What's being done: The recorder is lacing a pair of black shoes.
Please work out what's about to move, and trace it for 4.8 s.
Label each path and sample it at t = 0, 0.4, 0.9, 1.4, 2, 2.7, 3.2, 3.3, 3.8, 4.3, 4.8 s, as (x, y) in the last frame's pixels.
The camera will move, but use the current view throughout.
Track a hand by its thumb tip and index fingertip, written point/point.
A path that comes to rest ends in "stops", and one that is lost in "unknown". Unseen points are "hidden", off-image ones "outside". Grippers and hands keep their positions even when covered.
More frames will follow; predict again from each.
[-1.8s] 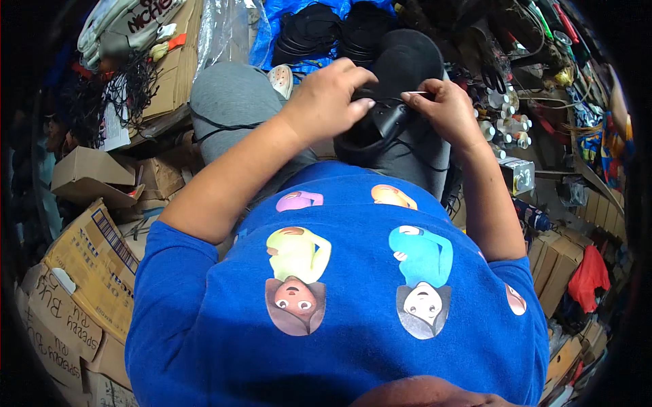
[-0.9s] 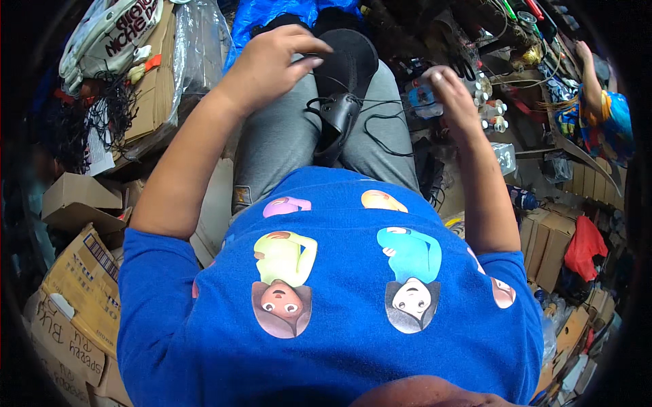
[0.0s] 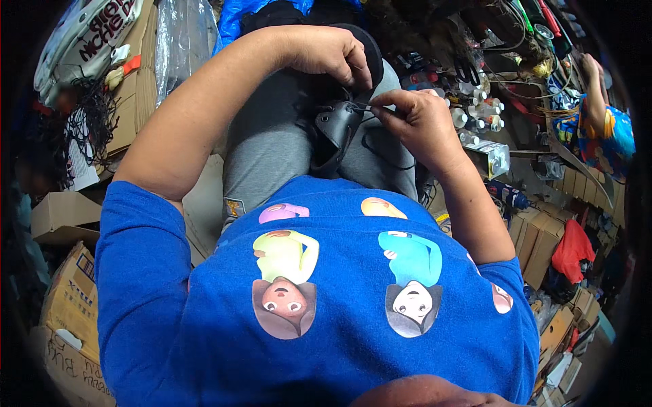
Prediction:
black leather shoe: (341, 107) (339, 109) (341, 103) (341, 101) (344, 92) (344, 92) (344, 90) (345, 89) (337, 92) stops
black shoelace: (365, 112) (361, 113) (362, 106) (361, 103) (364, 108) (360, 106) (354, 107) (354, 106) (319, 102) (316, 87) (322, 96)
left hand: (347, 88)/(365, 88) (347, 90)/(365, 89) (347, 86)/(367, 87) (356, 83)/(368, 82) (337, 115)/(337, 99) (335, 117)/(334, 108) (334, 117)/(330, 106) (323, 117)/(321, 104) (293, 94)/(302, 75) (228, 24)/(238, 16) (284, 90)/(302, 82)
right hand: (379, 110)/(378, 104) (370, 112)/(370, 103) (372, 107)/(372, 99) (371, 105)/(369, 97) (383, 113)/(369, 100) (377, 109)/(368, 97) (371, 109)/(364, 98) (374, 111)/(366, 98) (377, 131)/(356, 108) stops

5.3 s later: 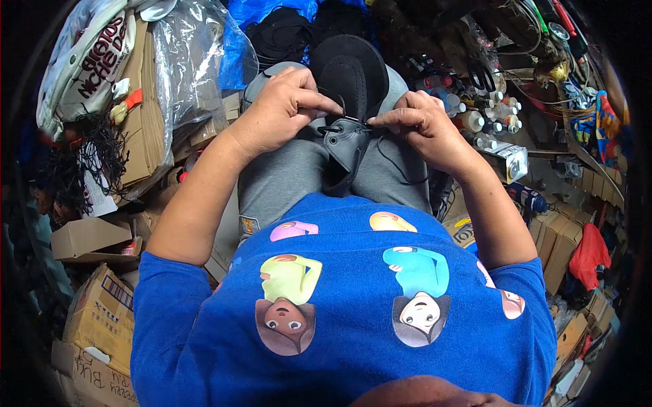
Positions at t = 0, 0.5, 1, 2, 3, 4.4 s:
black shoelace: (348, 121) (350, 122) (360, 127) (370, 125) (374, 104) (370, 125)
left hand: (312, 115)/(336, 112) (317, 119)/(337, 115) (326, 117)/(348, 115) (323, 114)/(329, 110) stops
right hand: (402, 133)/(373, 126) (397, 133)/(374, 126) (393, 137)/(376, 125) (389, 125)/(393, 123) (524, 61)/(520, 60) (397, 112)/(401, 108)

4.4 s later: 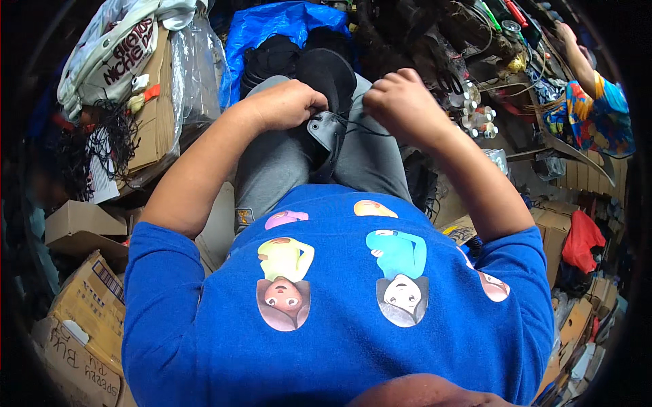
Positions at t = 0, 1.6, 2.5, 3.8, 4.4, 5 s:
black shoelace: (350, 122) (340, 112) (338, 111) (348, 116) (344, 103) (344, 117)
left hand: (309, 112)/(321, 111) (84, 98)/(85, 74) (107, 78)/(102, 71) (337, 111)/(343, 110) (328, 98)/(344, 94) (295, 119)/(297, 106)
right hand: (372, 109)/(375, 107) (533, 167)/(534, 156) (473, 115)/(468, 115) (364, 124)/(358, 114) (361, 111)/(357, 110) (364, 125)/(359, 119)

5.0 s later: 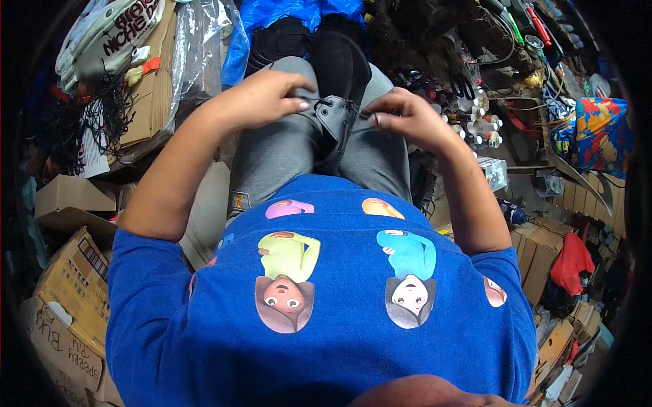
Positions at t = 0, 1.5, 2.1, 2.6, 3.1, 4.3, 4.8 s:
black shoelace: (351, 108) (363, 109) (360, 113) (373, 122) (366, 114) (339, 99) (350, 106)
left hand: (299, 104)/(303, 91) (343, 142)/(336, 103) (365, 96)/(367, 82) (357, 96)/(368, 88) (353, 95)/(368, 86) (306, 105)/(318, 100) (320, 107)/(332, 104)
right hand: (371, 118)/(366, 112) (357, 88)/(369, 77) (364, 119)/(371, 113) (392, 121)/(386, 109) (382, 115)/(374, 104) (375, 132)/(360, 110) (386, 128)/(363, 110)

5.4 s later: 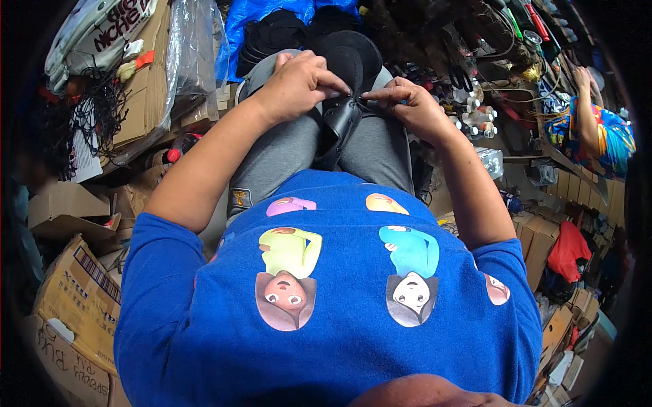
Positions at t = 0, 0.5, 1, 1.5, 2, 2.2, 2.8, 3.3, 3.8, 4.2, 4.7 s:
black shoelace: (358, 100) (360, 101) (360, 98) (368, 106) (373, 105) (372, 100) (348, 97) (357, 93) (355, 96) (360, 106) (361, 99)
left hand: (332, 94)/(346, 93) (332, 98)/(338, 89) (330, 92)/(330, 86) (332, 91)/(336, 87) (330, 91)/(335, 88) (333, 91)/(338, 89) (316, 91)/(322, 91) (329, 91)/(334, 89) (161, 85)/(167, 79) (197, 85)/(207, 81) (49, 97)/(45, 85)
right hand: (391, 109)/(365, 97) (370, 109)/(364, 91) (376, 96)/(383, 96) (401, 122)/(400, 116) (421, 110)/(422, 114) (416, 82)/(416, 82) (373, 100)/(370, 96) (378, 98)/(377, 94) (445, 96)/(443, 99) (430, 94)/(418, 94) (502, 185)/(507, 175)

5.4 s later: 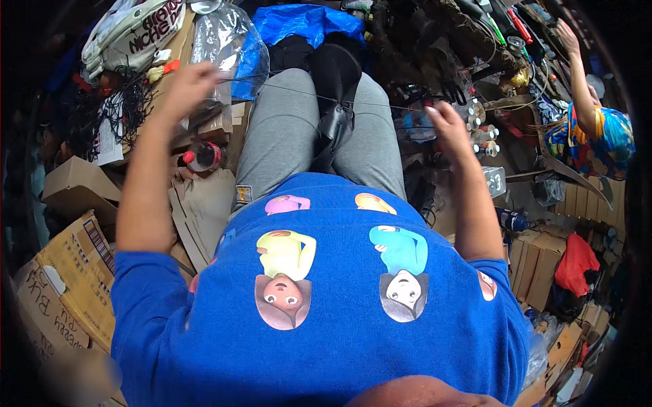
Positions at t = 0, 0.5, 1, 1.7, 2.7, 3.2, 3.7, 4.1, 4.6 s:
black leather shoe: (334, 102) (334, 102) (338, 105) (337, 107) (336, 105) (333, 102) (333, 102) (349, 109) (342, 116)
black shoelace: (344, 102) (364, 109) (359, 106) (354, 110) (354, 109) (353, 105) (351, 109) (372, 119) (361, 119)
left hand: (221, 76)/(211, 82) (324, 91)/(333, 69) (347, 104)/(350, 98) (341, 104)/(350, 101) (318, 100)/(327, 78) (276, 37)/(274, 61) (283, 84)/(273, 65) (342, 148)/(337, 121) (352, 104)/(357, 90)
right hand: (426, 111)/(430, 119) (397, 106)/(394, 96) (379, 106)/(372, 97) (369, 118)/(358, 109) (363, 104)/(365, 102) (425, 82)/(417, 97) (423, 124)/(427, 101) (362, 100)/(374, 83) (362, 114)/(380, 105)

